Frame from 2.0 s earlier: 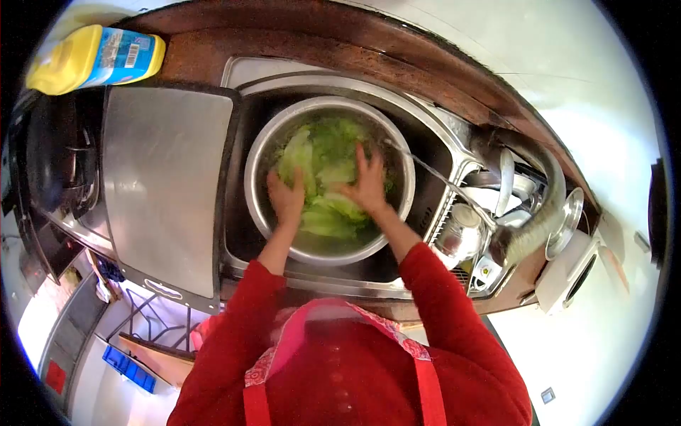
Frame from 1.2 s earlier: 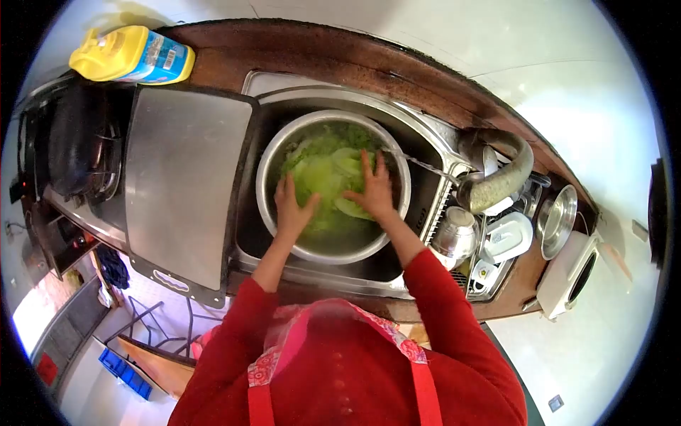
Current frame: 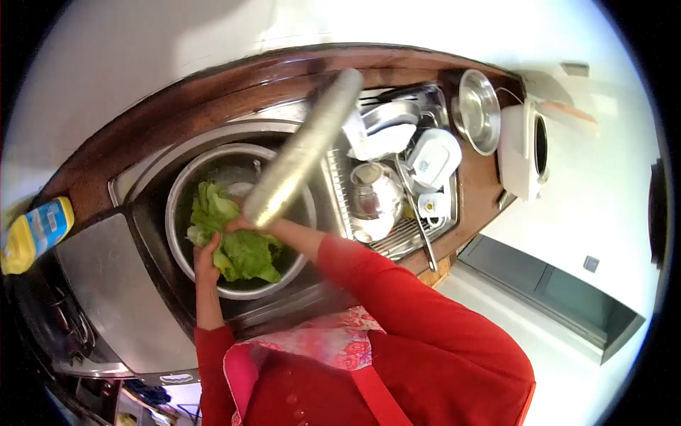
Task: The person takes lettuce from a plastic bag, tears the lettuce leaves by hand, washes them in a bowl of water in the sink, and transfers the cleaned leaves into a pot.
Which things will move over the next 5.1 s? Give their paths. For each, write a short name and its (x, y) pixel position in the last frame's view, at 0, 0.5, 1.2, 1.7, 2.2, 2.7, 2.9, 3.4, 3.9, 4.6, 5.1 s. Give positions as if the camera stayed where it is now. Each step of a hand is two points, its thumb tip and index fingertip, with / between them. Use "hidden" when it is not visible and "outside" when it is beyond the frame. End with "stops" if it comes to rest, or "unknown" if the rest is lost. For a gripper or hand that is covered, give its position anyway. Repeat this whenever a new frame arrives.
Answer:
bunch of green lettuce leaves: (232, 236) (240, 231) (240, 239) (236, 231) (237, 227) (233, 238) (233, 282) (249, 297) (247, 272) (254, 293) (265, 311)
left hand: (214, 232)/(210, 228) (223, 261)/(202, 238) (268, 282)/(259, 269) (230, 262)/(214, 246) (252, 251)/(221, 225) (231, 259)/(221, 253) (241, 285)/(233, 270) (252, 306)/(242, 286) (245, 293)/(220, 278) (252, 310)/(242, 300) (263, 319)/(261, 306)
right hand: (226, 232)/(227, 202) (245, 255)/(237, 216) (293, 266)/(290, 255) (271, 246)/(273, 241) (261, 236)/(242, 208) (261, 238)/(257, 215) (241, 275)/(231, 257) (246, 288)/(235, 283) (269, 239)/(255, 234) (248, 274)/(247, 262) (259, 307)/(241, 289)

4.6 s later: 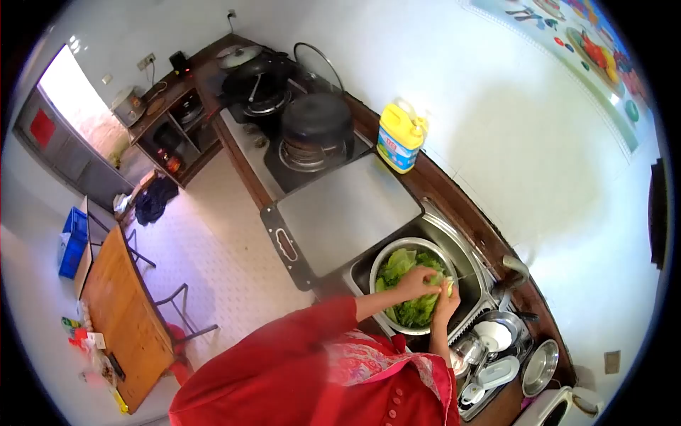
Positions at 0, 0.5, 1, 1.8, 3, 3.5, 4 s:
bunch of green lettuce leaves: (434, 290) (431, 297) (412, 289) (439, 289) (409, 320) stops
left hand: (439, 286)/(432, 283) (439, 293)/(440, 291) (413, 296)/(412, 290) (449, 291)/(446, 280) (322, 148)/(319, 152) (308, 131)/(308, 134) (284, 142)/(283, 135)
right hand: (444, 283)/(442, 283) (432, 293)/(437, 282) (445, 267)/(440, 277) (462, 274)/(449, 265) (422, 311)/(420, 307) stops

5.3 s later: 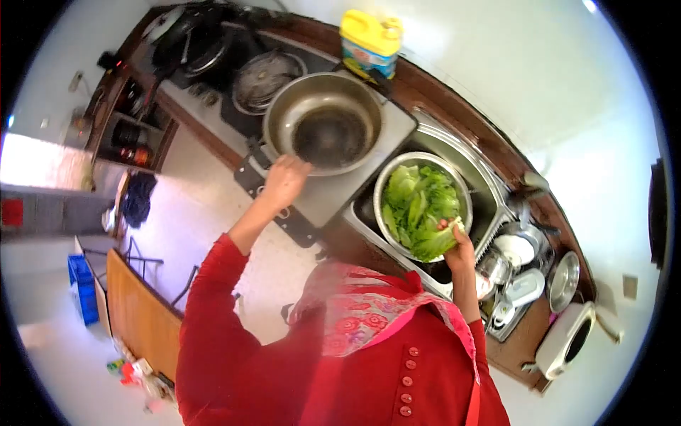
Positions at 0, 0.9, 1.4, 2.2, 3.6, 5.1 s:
bunch of green lettuce leaves: (438, 239) (445, 227) (476, 191) (418, 218) (422, 194) (430, 210)
left hand: (300, 175)/(306, 168) (295, 225)/(297, 227) (428, 209)/(430, 193) (411, 202)/(416, 187) (414, 176)/(413, 174) (423, 192)/(417, 187)
right hand: (457, 227)/(451, 220) (460, 215)/(456, 209) (488, 172)/(485, 173) (426, 208)/(424, 204) (501, 217)/(506, 219) (451, 197)/(458, 200)

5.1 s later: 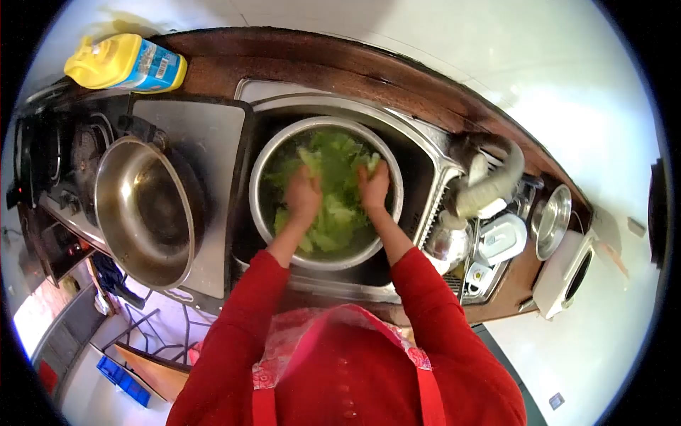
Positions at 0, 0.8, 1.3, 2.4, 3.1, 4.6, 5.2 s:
bunch of green lettuce leaves: (336, 197) (340, 211) (322, 204) (320, 219) (336, 208) (326, 215) (342, 210)
left hand: (318, 178)/(308, 172) (335, 197)/(331, 187) (310, 165)/(300, 158) (306, 186)/(293, 168) (331, 188)/(333, 183) (313, 183)/(305, 175) (313, 205)/(311, 189)
right hand: (361, 166)/(375, 160) (348, 186)/(351, 183) (333, 180)/(337, 173) (323, 188)/(337, 183) (333, 183)/(332, 175) (330, 183)/(336, 171) (362, 212)/(360, 200)

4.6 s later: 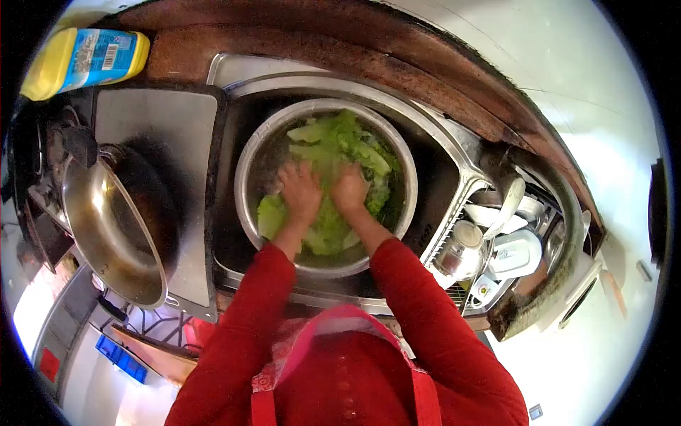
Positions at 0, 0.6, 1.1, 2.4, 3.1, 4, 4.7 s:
bunch of green lettuce leaves: (326, 208) (344, 223) (337, 265) (103, 263) (133, 236) stops
bunch of green lettuce leaves: hidden hidden hidden (321, 246) (316, 204) (318, 227) (333, 214)
left hand: (312, 175)/(303, 165) (308, 219)/(307, 197) (333, 281)/(335, 247) (114, 300)/(81, 282) (297, 201)/(289, 189) (287, 212)/(294, 198) (334, 227)/(332, 214)
right hand: (332, 175)/(340, 161) (368, 234)/(367, 217) (346, 306)/(363, 259) (377, 283)/(374, 268) (334, 210)/(336, 190) (353, 226)/(343, 214) (341, 209)/(341, 195)

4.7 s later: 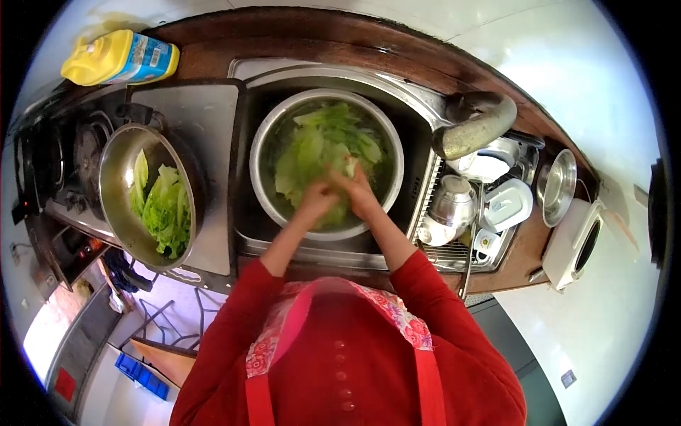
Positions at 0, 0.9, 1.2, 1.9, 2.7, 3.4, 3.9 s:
bunch of green lettuce leaves: (332, 174) (324, 177) (336, 181) (316, 179) (327, 186) (321, 181) (332, 166)
left hand: (335, 188)/(332, 181) (316, 183)/(305, 162) (310, 177)/(302, 166) (309, 157)/(294, 146) (307, 173)/(308, 169) (307, 151)/(290, 148) (318, 184)/(321, 162)
right hand: (338, 169)/(338, 160) (316, 165)/(329, 154) (341, 166)/(347, 158) (328, 168)/(335, 158) (321, 166)/(323, 157) (332, 169)/(334, 152) (318, 163)/(329, 149)

